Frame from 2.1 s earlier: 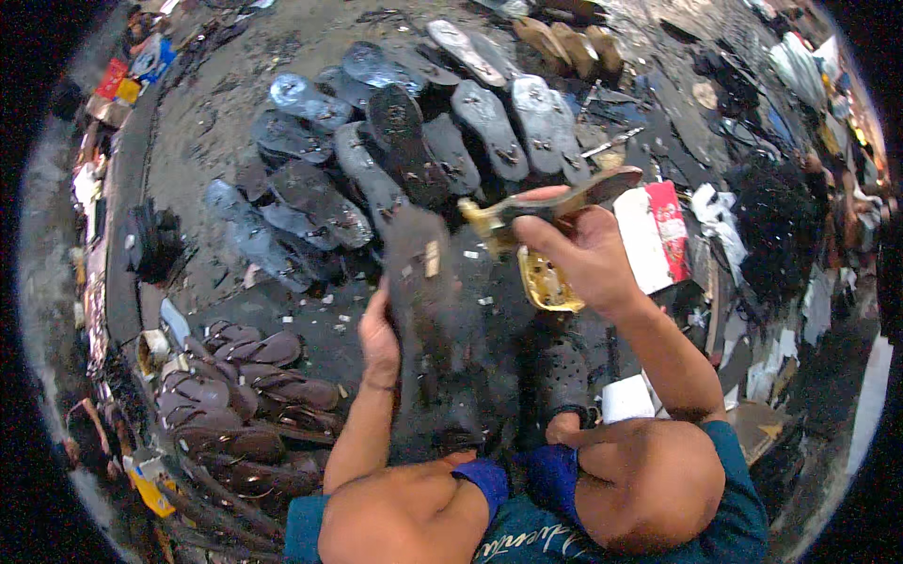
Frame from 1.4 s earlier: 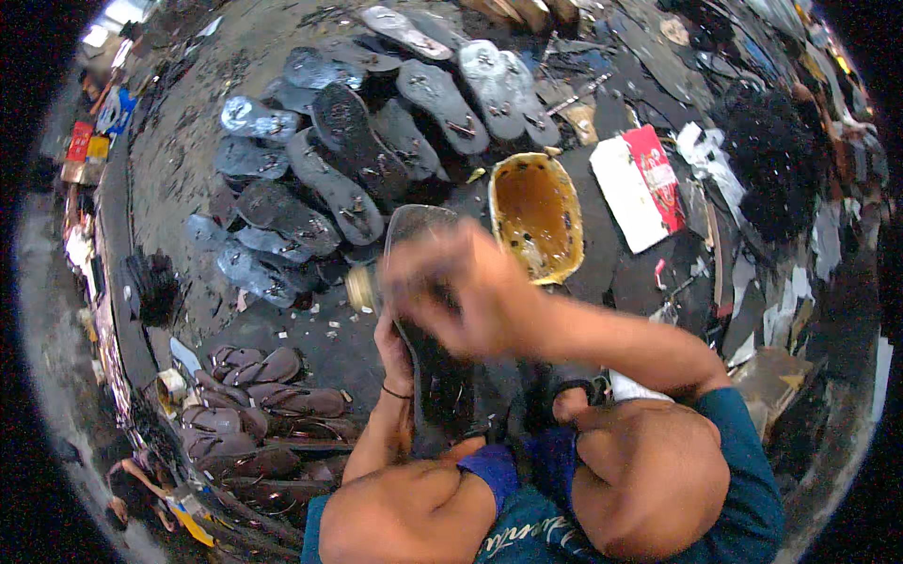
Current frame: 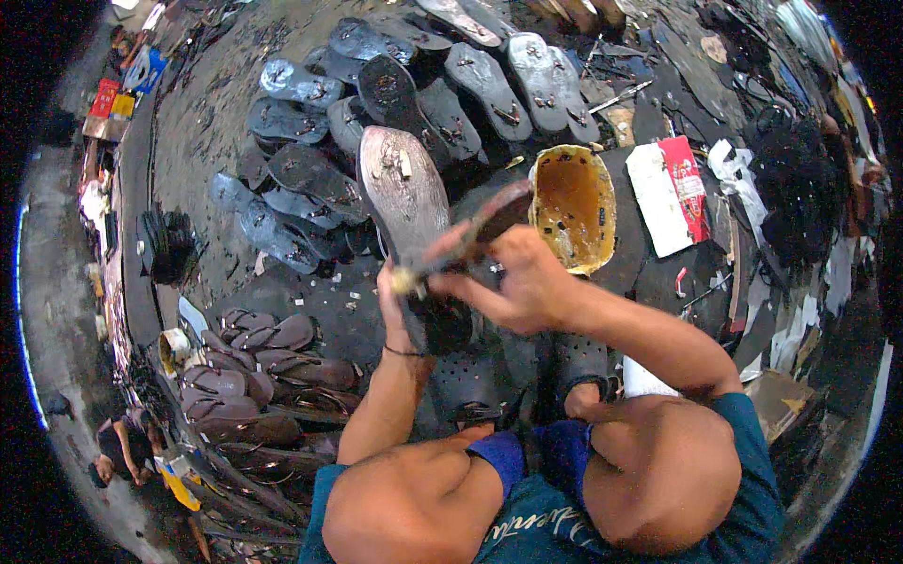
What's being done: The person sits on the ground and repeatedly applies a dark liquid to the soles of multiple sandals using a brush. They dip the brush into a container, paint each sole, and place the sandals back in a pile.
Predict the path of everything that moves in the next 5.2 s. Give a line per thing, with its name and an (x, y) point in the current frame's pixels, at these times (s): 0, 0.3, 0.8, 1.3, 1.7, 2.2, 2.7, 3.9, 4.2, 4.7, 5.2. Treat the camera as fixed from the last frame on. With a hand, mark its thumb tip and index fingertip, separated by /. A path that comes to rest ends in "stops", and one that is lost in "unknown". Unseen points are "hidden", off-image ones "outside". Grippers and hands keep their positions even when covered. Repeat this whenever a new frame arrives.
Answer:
wooden-handled brush: (463, 240) (484, 383) (478, 368) (535, 268) (620, 246) (650, 197) (635, 241) (468, 297) (506, 139) (586, 196) (633, 254)
dark brown flip-flop: (412, 233) (379, 225) (424, 210) (391, 154) (478, 101) stops
dark brown flip-flop: hidden hidden hidden hidden hidden hidden (355, 354) (447, 283) (437, 286) (433, 343) (387, 297)
left hand: (406, 247)/(441, 233) (355, 244)/(393, 224) (396, 229)/(438, 217) (370, 166)/(382, 153) (478, 135)/(481, 137) (277, 417)/(263, 415) (398, 384)/(384, 366) (384, 261)/(429, 231) (369, 269)/(417, 228) (395, 358)/(425, 353) (392, 319)/(405, 300)
right hand: (468, 271)/(458, 247) (482, 362)/(448, 338) (473, 340)/(441, 322) (517, 301)/(513, 280) (594, 255)/(595, 244) (626, 206)/(635, 190) (616, 261)/(631, 251) (471, 278)/(463, 255) (487, 171)/(485, 150) (577, 204)/(583, 193) (623, 276)/(628, 266)

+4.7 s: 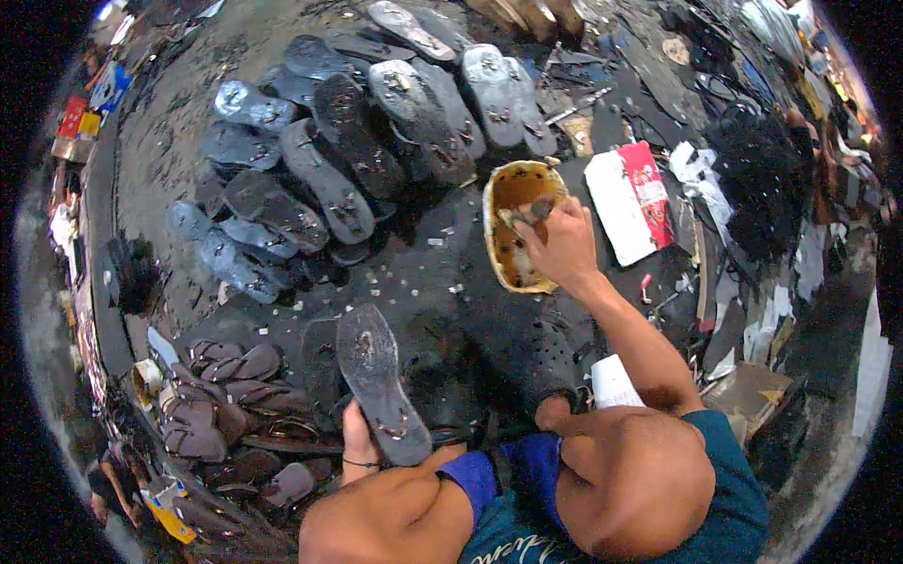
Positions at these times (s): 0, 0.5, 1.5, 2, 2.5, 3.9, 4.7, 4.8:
wooden-handled brush: (531, 213) (584, 269) (428, 432) (425, 375) (499, 310) (407, 371) (422, 355) (435, 375)
dark brown flip-flop: (381, 384) (359, 325) (333, 258) (365, 253) (253, 89) (286, 78) stops
dark brown flip-flop: (323, 364) (323, 364) (323, 364) (323, 364) hidden (374, 323) (335, 314) (340, 332)
left hand: (352, 391)/(381, 383) (344, 353)/(355, 333) (310, 280)/(348, 258) (321, 265)/(349, 247) (257, 134)/(262, 122) (332, 299)/(362, 273) (293, 307)/(323, 268) (287, 321)/(315, 286)
right hand: (522, 222)/(528, 210) (574, 292)/(580, 280) (417, 397)/(391, 384) (425, 408)/(381, 385) (493, 327)/(490, 312) (402, 339)/(377, 323) (422, 359)/(401, 343) (442, 368)/(431, 354)

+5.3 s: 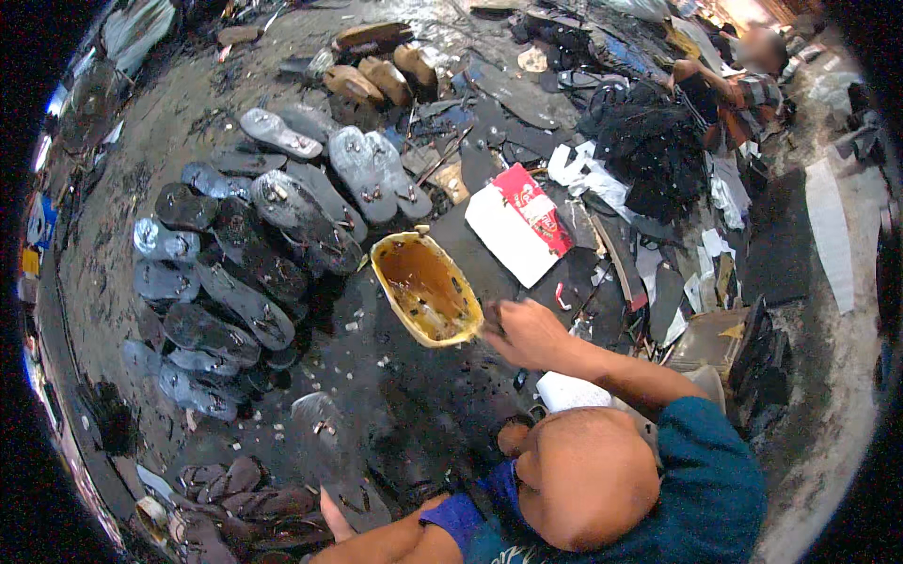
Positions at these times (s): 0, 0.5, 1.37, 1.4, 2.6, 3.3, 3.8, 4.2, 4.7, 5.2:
wooden-handled brush: (494, 324) (329, 360) (362, 445) (334, 386) (428, 265) (489, 337) (390, 339) (341, 274) (348, 259) (428, 281)
dark brown flip-flop: (336, 458) (299, 360) (319, 337) (337, 370) (263, 144) stops
dark brown flip-flop: hidden hidden hidden hidden (355, 497) (328, 426) (335, 409) (332, 416) (322, 412) (349, 456)
left hand: (313, 454)/(333, 437) (268, 385)/(292, 365) (299, 383)/(314, 358) (295, 378)/(310, 354) (388, 505)/(333, 504) (323, 443)/(319, 443) (304, 382)/(318, 359) (297, 396)/(331, 359) (282, 396)/(314, 355) (310, 456)/(328, 437)
right hand: (482, 331)/(492, 317) (319, 384)/(302, 367) (386, 494)/(343, 496) (374, 479)/(332, 480) (425, 281)/(433, 270) (489, 343)/(499, 335) (370, 369)/(355, 345) (339, 306)/(324, 281) (337, 308)/(326, 292) (425, 290)/(430, 275)

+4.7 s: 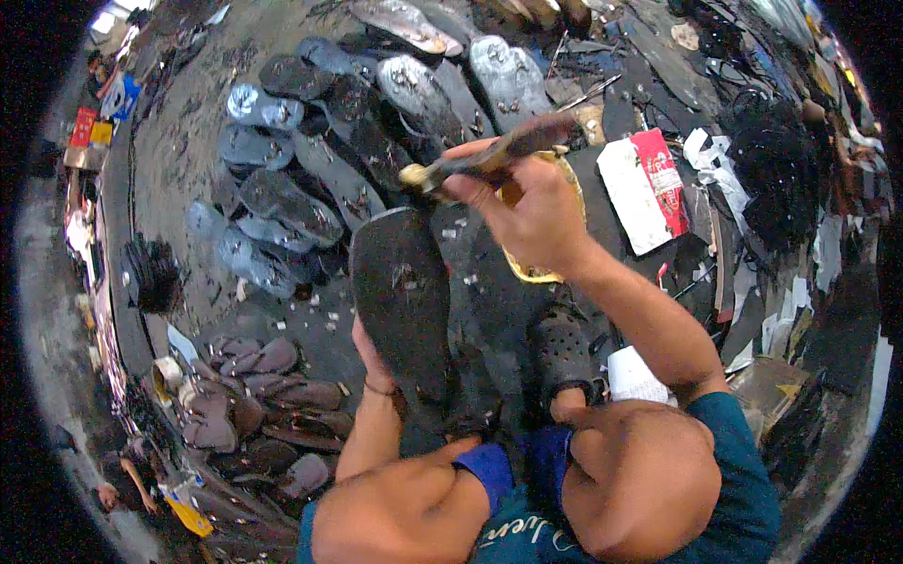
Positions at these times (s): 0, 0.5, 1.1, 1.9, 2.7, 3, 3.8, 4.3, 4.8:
wooden-handled brush: (487, 157) (554, 211) (467, 270) (399, 267) (521, 286) (608, 217) (611, 221) (609, 281) (427, 344)
dark brown flip-flop: (402, 317) (400, 368) (381, 255) (411, 275) (242, 254) stops
dark brown flip-flop: hidden hidden hidden hidden hidden hidden (435, 314) (457, 284) (408, 303)
left hand: (357, 287)/(407, 252) (359, 355)/(383, 341) (353, 267)/(391, 251) (352, 275)/(395, 257) (256, 269)/(262, 252) (289, 321)/(257, 310) (436, 386)/(422, 341) (471, 288)/(454, 249) (355, 271)/(391, 243)
right hand: (458, 207)/(450, 185) (548, 219)/(557, 205) (445, 302)/(435, 275) (419, 318)/(373, 299) (507, 311)/(499, 294) (572, 235)/(573, 224) (583, 233)/(587, 214) (602, 299)/(597, 278) (423, 316)/(393, 296)

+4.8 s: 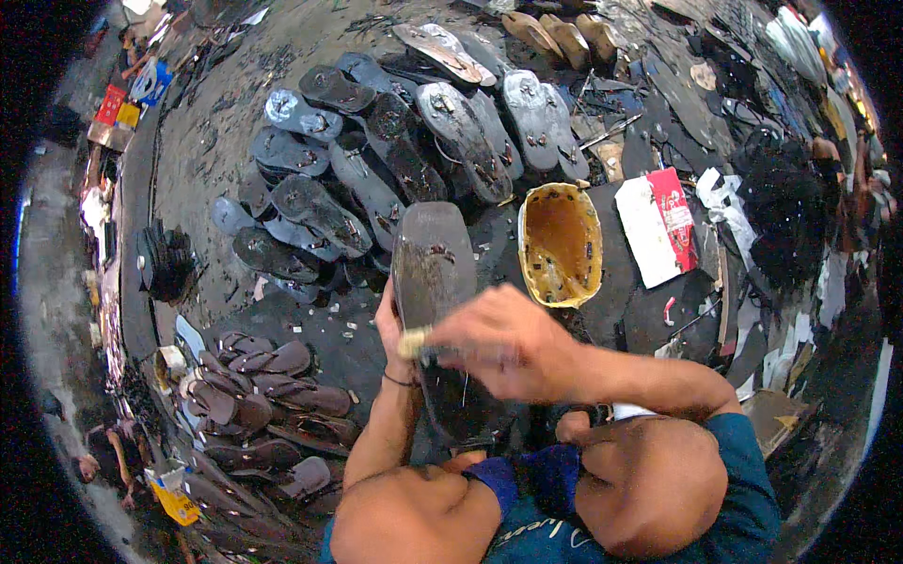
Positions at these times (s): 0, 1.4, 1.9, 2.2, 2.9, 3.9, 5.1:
wooden-handled brush: (463, 347) (570, 235) (602, 254) (454, 230) (464, 422) (539, 297) (595, 215)
dark brown flip-flop: (440, 313) (399, 360) (395, 303) (424, 275) (424, 243) (267, 197) (256, 181)
left hand: (394, 278)/(429, 256) (364, 338)/(388, 327) (368, 315)/(395, 306) (372, 287)/(414, 272) (394, 264)/(416, 247) (252, 223)/(257, 205) (214, 379)/(209, 390)
right hand: (461, 323)/(438, 301) (555, 241)/(561, 227) (561, 294)/(552, 280) (439, 286)/(428, 267) (458, 392)/(421, 377) (516, 323)/(517, 310) (580, 231)/(585, 215)

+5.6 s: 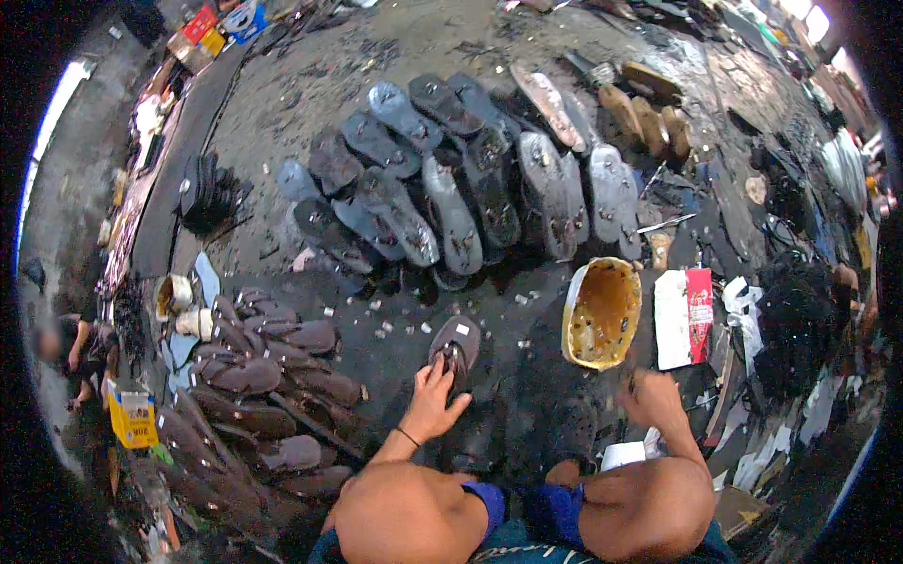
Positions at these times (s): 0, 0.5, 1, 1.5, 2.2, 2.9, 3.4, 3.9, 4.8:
wooden-handled brush: (631, 384) (543, 294) (517, 365) (499, 402) (628, 386) (547, 338) (501, 468) (621, 358) (635, 326)
dark brown flip-flop: (451, 360) (482, 374) (458, 341) (428, 330) (416, 363) (453, 273) (485, 287) (595, 178) (576, 180)
left hand: (460, 397)/(452, 365) (457, 298)/(490, 292) (430, 305)/(478, 287) (392, 304)/(436, 280) (396, 364)/(425, 365) (413, 287)/(460, 282) (447, 283)/(480, 279) (586, 185)/(587, 179) (207, 367)/(211, 370)
right hand: (617, 383)/(628, 381) (526, 321)/(525, 294) (512, 357)/(505, 336) (500, 398)/(492, 384) (614, 405)/(617, 384) (518, 368)/(512, 335) (494, 431)/(475, 407) (598, 366)/(606, 348) (622, 343)/(629, 333)

